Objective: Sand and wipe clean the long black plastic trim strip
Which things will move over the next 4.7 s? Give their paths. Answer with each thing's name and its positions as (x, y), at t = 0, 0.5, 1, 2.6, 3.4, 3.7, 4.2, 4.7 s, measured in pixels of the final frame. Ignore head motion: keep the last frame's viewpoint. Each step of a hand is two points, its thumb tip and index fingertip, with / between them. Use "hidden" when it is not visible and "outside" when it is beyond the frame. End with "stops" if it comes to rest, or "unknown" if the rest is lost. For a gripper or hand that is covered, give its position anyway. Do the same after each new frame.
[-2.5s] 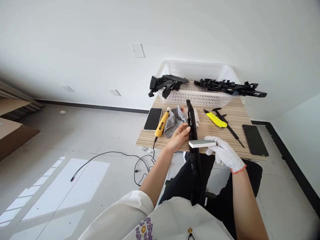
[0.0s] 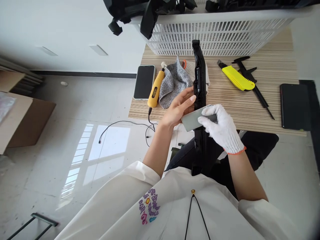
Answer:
long black plastic trim strip: (201, 103) (199, 107) (196, 108) (197, 116) (198, 118) (196, 115) (192, 115) (191, 116)
white and gray-green sanding block: (198, 118) (197, 119) (197, 120) (216, 147) (212, 140) (205, 142) (197, 135) (196, 134)
left hand: (197, 96)/(199, 89) (194, 97)/(197, 86) (195, 105)/(198, 88) (196, 158)/(191, 139) (192, 140)/(198, 138) (189, 136)/(199, 133) (183, 132)/(197, 132) unknown

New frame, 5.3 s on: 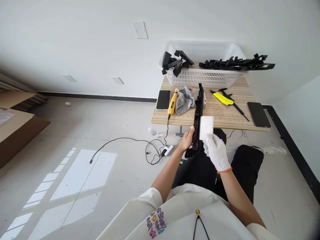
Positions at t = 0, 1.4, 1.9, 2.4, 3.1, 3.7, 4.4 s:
long black plastic trim strip: (198, 119) hidden (210, 121) (208, 118) (209, 119) (208, 118) (208, 122)
white and gray-green sanding block: (206, 128) (222, 121) (224, 124) (217, 129) (225, 122) (214, 129) (220, 125)
right hand: (205, 134)/(204, 142) (225, 126)/(223, 135) (224, 132)/(224, 138) (219, 136)/(224, 144) (222, 123)/(223, 128) (219, 124)/(217, 130) (224, 121)/(221, 128)

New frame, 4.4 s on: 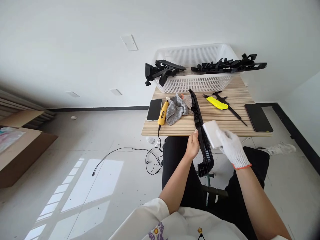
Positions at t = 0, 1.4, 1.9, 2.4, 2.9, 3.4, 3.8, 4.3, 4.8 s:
long black plastic trim strip: (200, 131) (202, 124) (204, 125) (206, 128) (205, 125) (203, 126) (203, 126) (211, 129) (208, 129)
white and gray-green sanding block: (213, 134) (222, 126) (215, 129) (221, 127) (212, 133) (214, 132) (215, 134) (228, 127) (224, 133)
left hand: (195, 129)/(197, 140) (207, 130)/(210, 135) (209, 131)/(210, 137) (209, 130)/(210, 135) (206, 131)/(210, 136) (204, 132)/(205, 142) (205, 133)/(206, 143) (218, 138)/(214, 140) (213, 138)/(214, 145)
right hand: (216, 130)/(215, 136) (225, 122)/(219, 130) (214, 135)/(216, 127) (223, 133)/(218, 126) (219, 135)/(223, 143) (221, 137)/(225, 145) (219, 139)/(224, 147) (231, 133)/(235, 143) (231, 137)/(233, 144)

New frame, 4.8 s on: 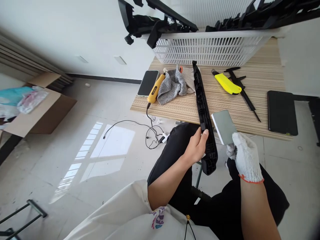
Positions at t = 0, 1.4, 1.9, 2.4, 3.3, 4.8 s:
white and gray-green sanding block: (225, 127) (217, 126) (217, 128) (217, 129) (221, 128) (215, 131)
left hand: (208, 130)/(208, 138) (203, 126)/(211, 127) (209, 128)/(210, 136) (206, 127)/(208, 136) (200, 125)/(205, 134) (199, 126)/(205, 138)
right hand: (232, 133)/(232, 143) (220, 133)/(225, 147) (223, 136)/(228, 149) (223, 136)/(229, 147) (221, 137)/(227, 148) (217, 139)/(218, 148)

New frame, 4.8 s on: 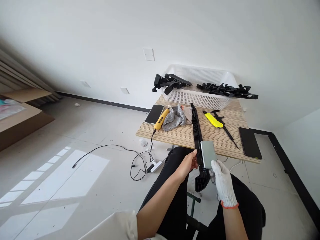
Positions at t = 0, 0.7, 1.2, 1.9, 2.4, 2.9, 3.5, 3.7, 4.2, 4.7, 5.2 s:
long black plastic trim strip: (198, 142) (194, 137) (188, 153) (210, 98) (203, 100) (197, 94) (201, 90) (199, 88) (192, 89) (209, 90) (203, 89)
white and gray-green sanding block: (209, 154) (196, 156) (190, 172) (215, 118) (208, 122) (208, 122) (207, 122) (210, 128) (213, 129) (203, 133) (205, 130)
left hand: (197, 150)/(201, 161) (196, 178)/(195, 153) (182, 193)/(184, 168) (207, 132)/(204, 115) (199, 126)/(201, 121) (199, 124)/(199, 121) (199, 127)/(198, 116) (201, 129)/(196, 116) (203, 132)/(200, 122) (196, 134)/(199, 125) (197, 131)/(197, 125)
right hand: (211, 160)/(212, 169) (199, 164)/(202, 176) (191, 178)/(192, 190) (213, 126)/(212, 132) (210, 127)/(211, 133) (207, 128)/(210, 134) (202, 131)/(208, 132) (210, 127)/(215, 127) (216, 127)/(218, 124) (200, 133)/(204, 125) (206, 133)/(212, 128)

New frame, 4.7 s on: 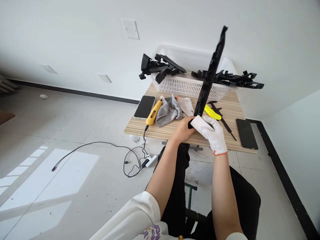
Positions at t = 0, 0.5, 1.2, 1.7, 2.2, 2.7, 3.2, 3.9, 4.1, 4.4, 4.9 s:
long black plastic trim strip: (210, 78) (203, 76) (205, 79) (208, 81) (207, 81) (207, 85) (208, 85) (207, 87) (205, 87) (201, 85) (197, 99)
white and gray-green sanding block: (202, 127) (205, 123) (206, 123) (209, 119) (209, 119) (209, 120) (208, 120) (207, 122) (206, 123) (206, 122) (202, 129)
left hand: (194, 128)/(198, 119) (196, 125)/(195, 119) (197, 130)/(200, 119) (202, 131)/(201, 124) (203, 132)/(200, 123) (206, 132)/(200, 124) (202, 130)/(201, 122) (197, 134)/(199, 125) (199, 133)/(199, 123) (196, 131)/(198, 121) (196, 135)/(198, 127)
right hand: (200, 127)/(203, 119) (205, 127)/(211, 121) (207, 120)/(214, 110) (208, 119)/(213, 110) (208, 122)/(216, 110) (211, 120)/(217, 111) (210, 120)/(216, 111) (208, 124)/(214, 113) (209, 123)/(213, 113) (208, 122)/(212, 113) (206, 123)/(210, 121)

